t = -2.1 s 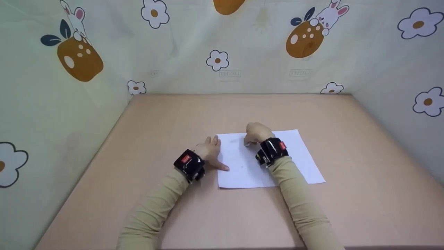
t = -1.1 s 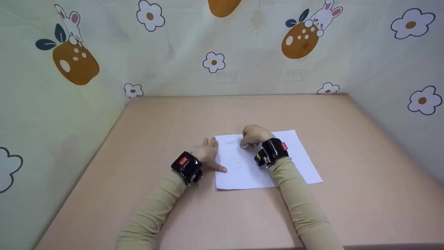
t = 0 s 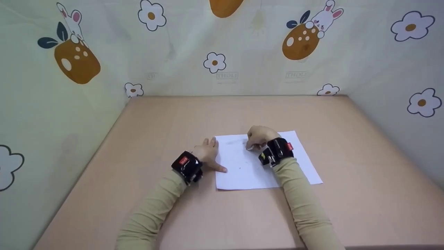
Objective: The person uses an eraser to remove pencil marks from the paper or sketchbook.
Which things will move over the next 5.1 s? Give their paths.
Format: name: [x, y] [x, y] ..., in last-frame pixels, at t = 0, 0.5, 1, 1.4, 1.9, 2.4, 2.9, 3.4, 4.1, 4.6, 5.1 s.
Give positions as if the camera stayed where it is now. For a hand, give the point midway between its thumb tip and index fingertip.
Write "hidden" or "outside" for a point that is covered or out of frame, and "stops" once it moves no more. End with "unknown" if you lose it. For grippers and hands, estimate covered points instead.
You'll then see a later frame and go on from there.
small white eraser: [248, 149] [255, 143] [262, 138] [256, 145] [270, 145] [281, 149] [274, 147] [269, 149] [263, 150] [268, 146] [280, 149]

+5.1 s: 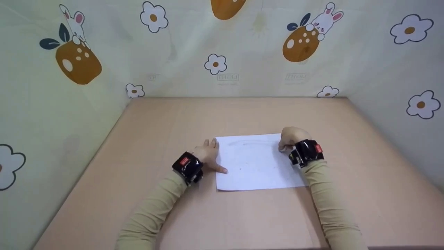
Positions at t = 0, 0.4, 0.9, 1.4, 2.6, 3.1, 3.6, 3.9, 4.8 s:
small white eraser: [281, 151] [264, 145] [266, 142] [278, 145] [282, 149] [262, 145] [267, 145] [270, 146] [260, 144]
right hand: [281, 150] [266, 146] [269, 145] [277, 146] [280, 148] [262, 146] unknown

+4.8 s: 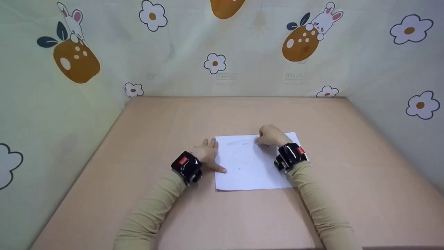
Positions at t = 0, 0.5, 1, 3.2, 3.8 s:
small white eraser: [259, 144] [259, 145] [259, 145] [257, 146] [268, 145]
right hand: [259, 144] [260, 146] [261, 146] [259, 148] [270, 147]

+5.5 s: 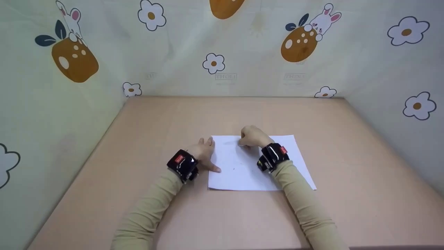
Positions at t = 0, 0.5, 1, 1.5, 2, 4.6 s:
small white eraser: hidden hidden [237, 145] [239, 145] hidden [257, 142]

